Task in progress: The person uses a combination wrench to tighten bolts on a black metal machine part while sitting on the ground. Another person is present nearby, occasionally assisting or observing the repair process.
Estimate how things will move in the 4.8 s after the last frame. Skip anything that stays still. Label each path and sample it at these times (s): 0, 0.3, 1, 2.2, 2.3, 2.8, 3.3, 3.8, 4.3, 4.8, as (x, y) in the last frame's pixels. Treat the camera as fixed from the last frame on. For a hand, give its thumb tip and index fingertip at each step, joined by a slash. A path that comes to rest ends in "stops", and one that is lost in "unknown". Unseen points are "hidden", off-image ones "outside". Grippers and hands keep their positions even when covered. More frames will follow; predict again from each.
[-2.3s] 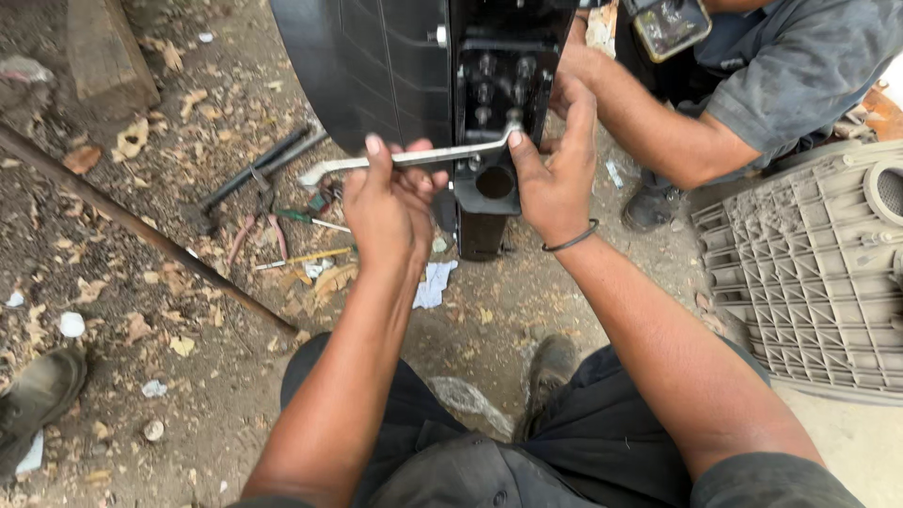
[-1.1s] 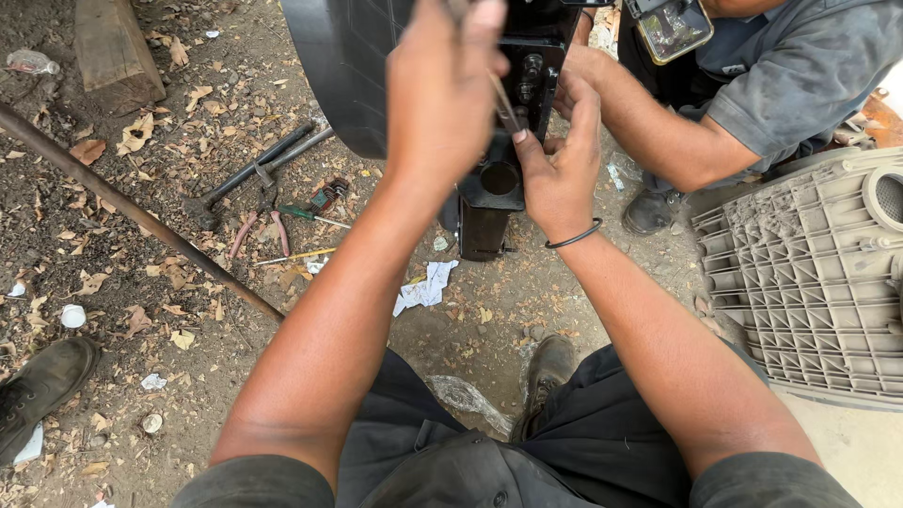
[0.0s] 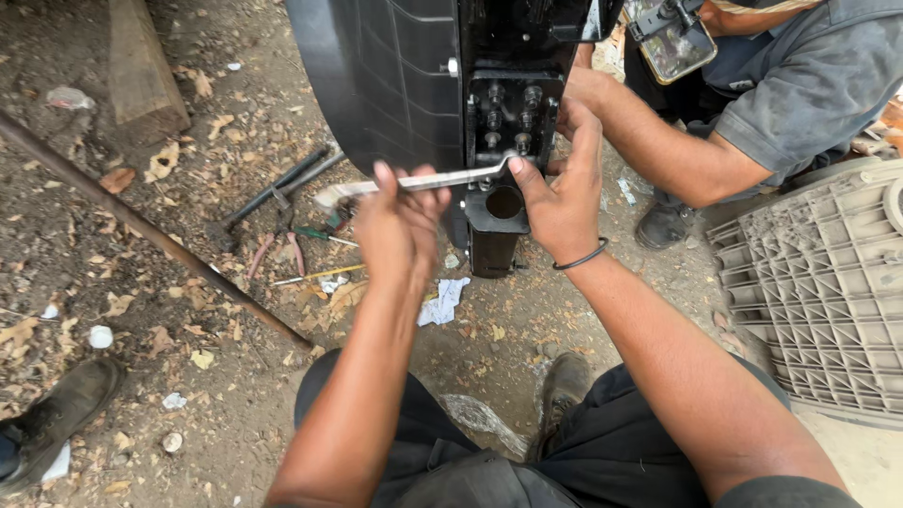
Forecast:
silver offset ring wrench: (416, 182) (467, 78) (414, 132) (493, 67) (497, 72) (410, 162) (584, 106) (669, 62) (642, 82) (651, 95)
left hand: (374, 157)/(399, 173) (488, 63)/(474, 80) (406, 105)/(420, 130) (525, 49)/(502, 61) (510, 61)/(493, 77) (384, 139)/(407, 154) (509, 165)/(494, 136) (516, 154)/(515, 155) (532, 153)/(516, 157) (515, 159)/(503, 151)
right hand: (508, 155)/(561, 98) (523, 158)/(563, 98) (521, 153)/(560, 99) (523, 160)/(558, 100) (524, 161)/(560, 100) (524, 154)/(565, 95) (585, 144)/(592, 115) (639, 80)/(645, 74) (613, 90)/(606, 82) (572, 140)/(565, 128)

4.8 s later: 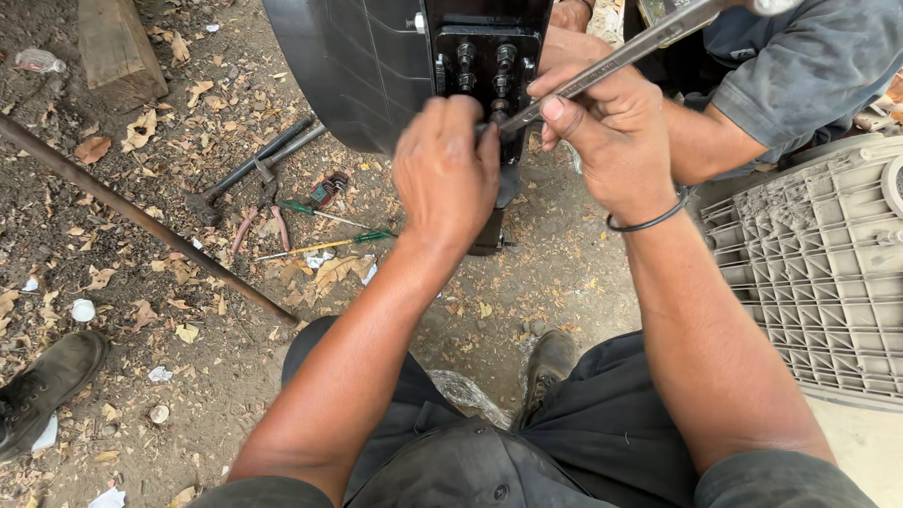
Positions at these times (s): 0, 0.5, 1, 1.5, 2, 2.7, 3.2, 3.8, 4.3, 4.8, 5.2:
silver offset ring wrench: (631, 54) (545, 39) (381, 96) (600, 60) (492, 37) (364, 107) (473, 54) (478, 152) (494, 183) (584, 121) (564, 122)
left hand: (489, 128)/(475, 118) (495, 131)/(415, 68) (483, 124)/(444, 93) (490, 131)/(416, 72) (490, 137)/(416, 76) (482, 134)/(454, 109) (474, 143)/(437, 104) (471, 149)/(457, 134) (490, 124)/(478, 134) (498, 128)/(484, 129) (502, 117)/(487, 131)
right hand: (546, 105)/(539, 92) (509, 90)/(498, 65) (420, 117)/(427, 107) (575, 70)/(555, 68) (487, 60)/(492, 71) (414, 124)/(405, 107) (487, 95)/(497, 89) (481, 118)/(487, 110) (491, 146)/(481, 109) (543, 104)/(549, 99) (529, 104)/(535, 102)

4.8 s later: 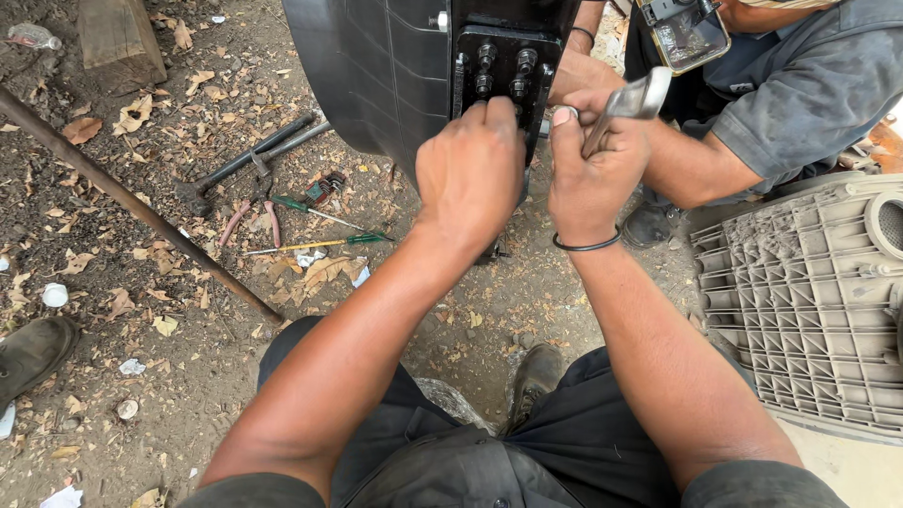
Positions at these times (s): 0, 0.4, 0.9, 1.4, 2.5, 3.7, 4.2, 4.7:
silver offset ring wrench: (600, 130) (580, 130) (573, 136) (579, 135) (584, 146) hidden outside outside
small metal nut: (566, 113) (550, 112) (546, 115) (547, 117) (543, 119) hidden hidden hidden
left hand: (513, 131)/(499, 131) (518, 121)/(501, 134) (516, 124)/(499, 122) (524, 117)/(503, 131) (525, 130)/(523, 102) (525, 146)/(527, 135) (529, 136)/(528, 136) (533, 150)/(537, 133)
right hand: (560, 111)/(567, 106) (546, 109)/(552, 108) (543, 111)/(551, 108) (540, 110)/(551, 104) (540, 121)/(539, 114) unknown

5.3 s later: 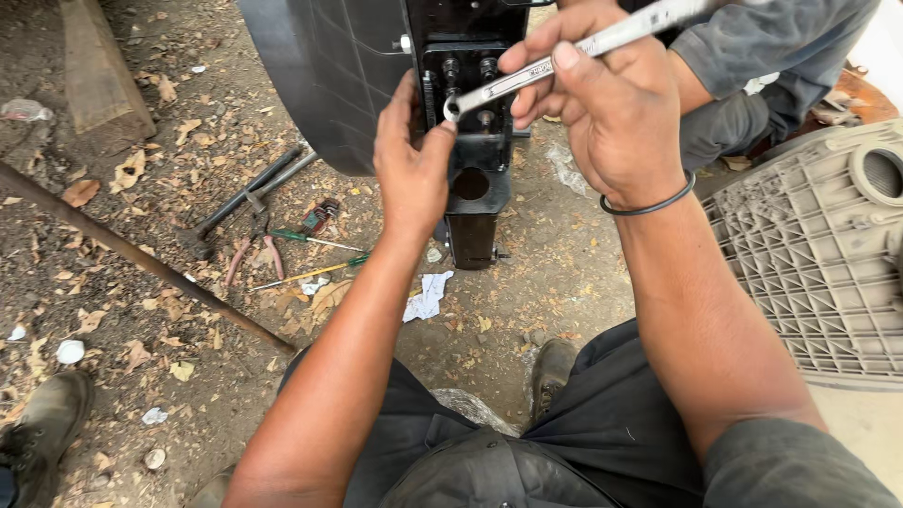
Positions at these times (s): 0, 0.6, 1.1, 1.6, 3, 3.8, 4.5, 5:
silver offset ring wrench: (586, 49) (585, 58) (573, 41) hidden (573, 19) (308, 87) (322, 115) (362, 157)
left hand: (444, 121)/(408, 64) (434, 104)/(400, 69) (432, 103)/(397, 68) (467, 122)/(415, 86) (441, 101)/(408, 91) (450, 102)/(403, 91) (313, 97)/(343, 102) (341, 143)/(360, 146)
right hand: (573, 42)/(550, 48) (554, 79)/(538, 68) (604, 8)/(603, 38) (281, 23)/(288, 17) outside (263, 122)/(226, 35) (442, 110)/(527, 23) (437, 112)/(520, 18)

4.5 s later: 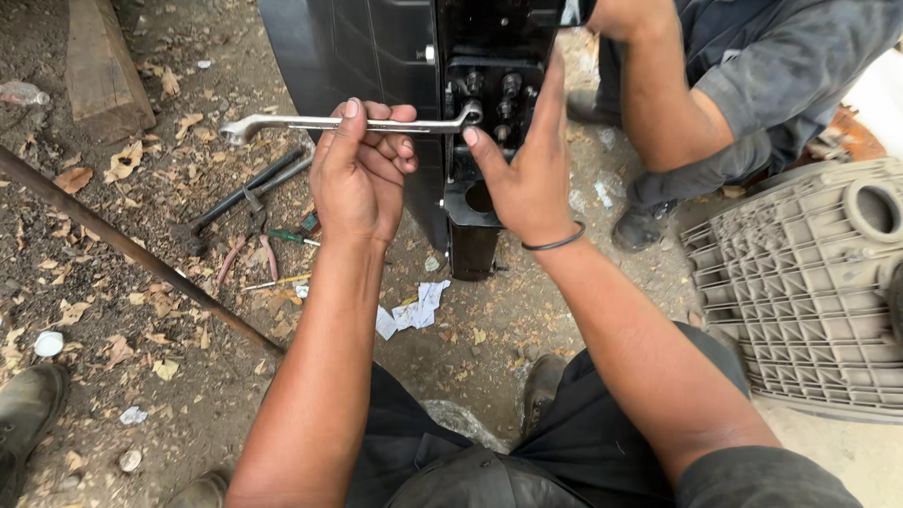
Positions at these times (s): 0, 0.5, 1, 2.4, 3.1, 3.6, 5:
silver offset ring wrench: (353, 124) (386, 167) (437, 17) (348, 96) (441, 23) (392, 154) (349, 133)
left hand: (346, 105)/(375, 113) (366, 152)/(385, 156) (465, 19)/(452, 43) (349, 68)/(374, 87) outside/(451, 1) (353, 139)/(375, 144) (309, 106)/(335, 126)

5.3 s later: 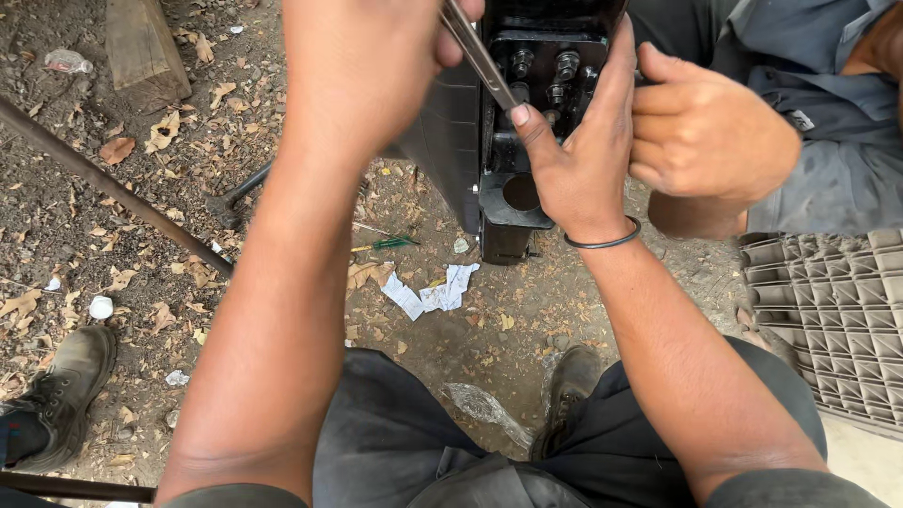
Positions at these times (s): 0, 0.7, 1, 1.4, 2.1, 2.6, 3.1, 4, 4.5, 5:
silver offset ring wrench: (454, 21) (372, 101) (410, 52) (430, 148) (433, 43) (402, 155) (462, 34) (455, 38) (426, 146) (440, 40)
left hand: outside/(447, 1) (337, 67)/(367, 95) outside/(401, 31) (373, 142)/(396, 152) outside/(440, 2) (339, 131)/(371, 144) outside outside/(461, 12) (365, 139)/(391, 145) outside/(451, 12)
right hand: (510, 108)/(625, 30) (511, 113)/(623, 24) (512, 108)/(627, 31) (508, 111)/(623, 27) (511, 107)/(631, 28) (506, 127)/(628, 33) (512, 110)/(629, 31) stops

